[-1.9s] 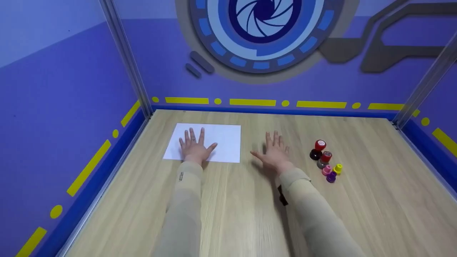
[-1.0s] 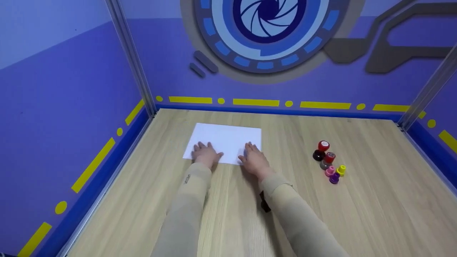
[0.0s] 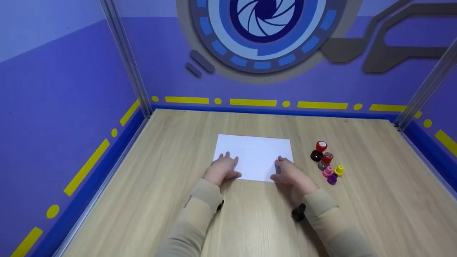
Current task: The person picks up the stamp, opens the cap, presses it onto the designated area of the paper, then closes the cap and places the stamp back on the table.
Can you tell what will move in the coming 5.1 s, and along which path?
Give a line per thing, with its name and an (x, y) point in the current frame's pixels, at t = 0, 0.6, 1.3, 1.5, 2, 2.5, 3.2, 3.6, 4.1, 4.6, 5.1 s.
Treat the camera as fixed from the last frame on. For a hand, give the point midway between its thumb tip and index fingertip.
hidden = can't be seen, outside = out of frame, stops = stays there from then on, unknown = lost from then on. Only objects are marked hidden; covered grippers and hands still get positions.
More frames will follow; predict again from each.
white sheet of paper: (253, 157) (264, 170) (267, 176) stops
yellow stamp: (339, 170) (339, 170) (339, 170) (339, 170) (339, 170) (339, 170) (339, 169) (342, 164) (327, 151) (284, 168) (282, 169)
yellow stamp cap: (338, 173) (338, 173) (338, 173) (338, 173) (338, 173) (338, 173) (337, 172) (338, 168) (321, 153) (278, 170) (274, 169)
right hand: (275, 170) (287, 186) (291, 193) (292, 187) (342, 155) (342, 166) (341, 169) (343, 163) (330, 151) (288, 169) (286, 168)

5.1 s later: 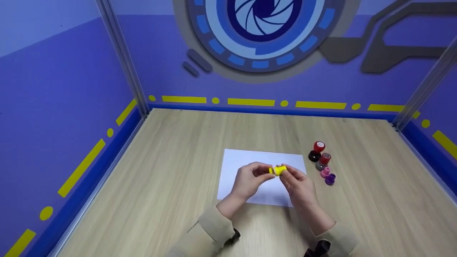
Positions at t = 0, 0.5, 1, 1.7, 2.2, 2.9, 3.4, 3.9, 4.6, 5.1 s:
yellow stamp: (280, 170) (270, 155) (257, 155) (253, 161) (253, 160) (253, 160) (253, 160) (253, 160) (258, 148) (265, 159)
yellow stamp cap: (271, 171) (242, 151) (235, 151) (235, 152) (234, 153) (234, 152) (233, 153) (233, 153) (235, 153) (249, 159)
left hand: (275, 172) (246, 155) (240, 154) (239, 155) (239, 155) (238, 155) (238, 155) (238, 155) (239, 156) (253, 162)
right hand: (284, 169) (275, 155) (260, 156) (255, 164) (255, 164) (255, 163) (256, 164) (255, 164) (260, 152) (267, 160)

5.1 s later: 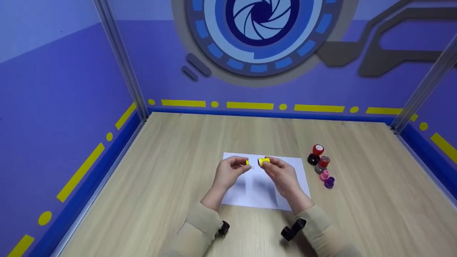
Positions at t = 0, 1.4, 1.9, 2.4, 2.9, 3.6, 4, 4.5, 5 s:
yellow stamp: (264, 162) (261, 166) (267, 162) (306, 144) (363, 160) (352, 171) stops
yellow stamp cap: (248, 163) (255, 166) (262, 163) (300, 145) (358, 163) (349, 174) stops
left hand: (252, 166) (258, 168) (247, 182) (244, 187) (244, 187) unknown
right hand: (266, 163) (262, 168) (269, 162) (309, 146) (362, 161) (353, 173) (346, 164) (331, 180) (329, 181)

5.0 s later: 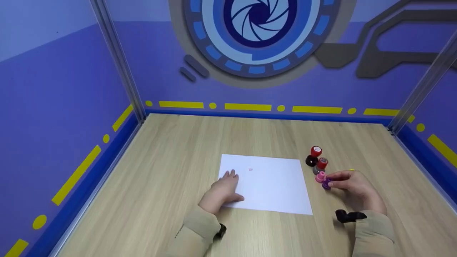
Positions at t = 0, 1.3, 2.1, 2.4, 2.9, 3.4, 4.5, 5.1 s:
purple stamp: (327, 183) (280, 164) (260, 167) (261, 166) (263, 166) (272, 158) (270, 168) (269, 168)
purple stamp cap: (326, 187) (278, 168) (257, 169) (256, 168) (256, 169) (245, 162) (241, 161) (240, 161)
left hand: (243, 189) (243, 188) (260, 171) (260, 171) (260, 171) (249, 166) (245, 164) (244, 164)
right hand: (327, 183) (284, 163) (265, 167) (265, 167) (268, 165) (275, 158) (271, 170) (272, 171)

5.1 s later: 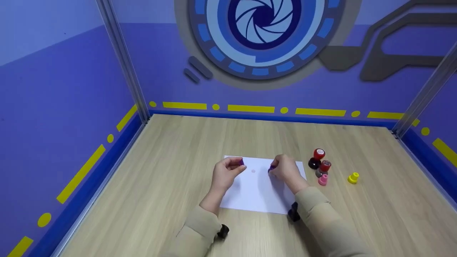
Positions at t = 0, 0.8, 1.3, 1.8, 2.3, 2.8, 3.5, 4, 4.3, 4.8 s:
purple stamp: (271, 170) (272, 170) (282, 156) (266, 171) (265, 173) (265, 172) (283, 160) (361, 148) (377, 170) (364, 184)
purple stamp cap: (242, 163) (241, 162) (244, 162) (256, 169) (259, 173) (259, 172) (277, 161) (354, 147) (372, 171) (360, 186)
left hand: (246, 166) (246, 165) (249, 165) (260, 172) (263, 175) (263, 175) (243, 189) stops
right hand: (274, 173) (273, 172) (284, 158) (270, 172) (267, 175) (267, 175) (287, 162) (362, 148) (376, 169) (365, 183)

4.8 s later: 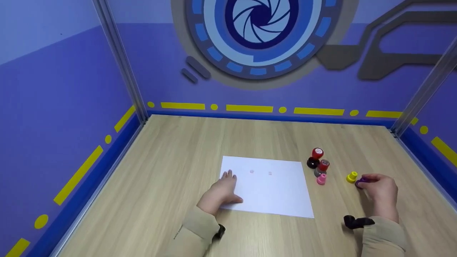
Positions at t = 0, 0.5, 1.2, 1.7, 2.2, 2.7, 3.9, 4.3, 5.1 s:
pink stamp: (322, 178) (322, 178) (319, 179) (318, 179) (311, 169) (286, 166) (282, 160) (291, 162) (288, 172)
pink stamp cap: (321, 182) (321, 182) (318, 182) (316, 182) (308, 173) (282, 169) (249, 165) (242, 161) (241, 161)

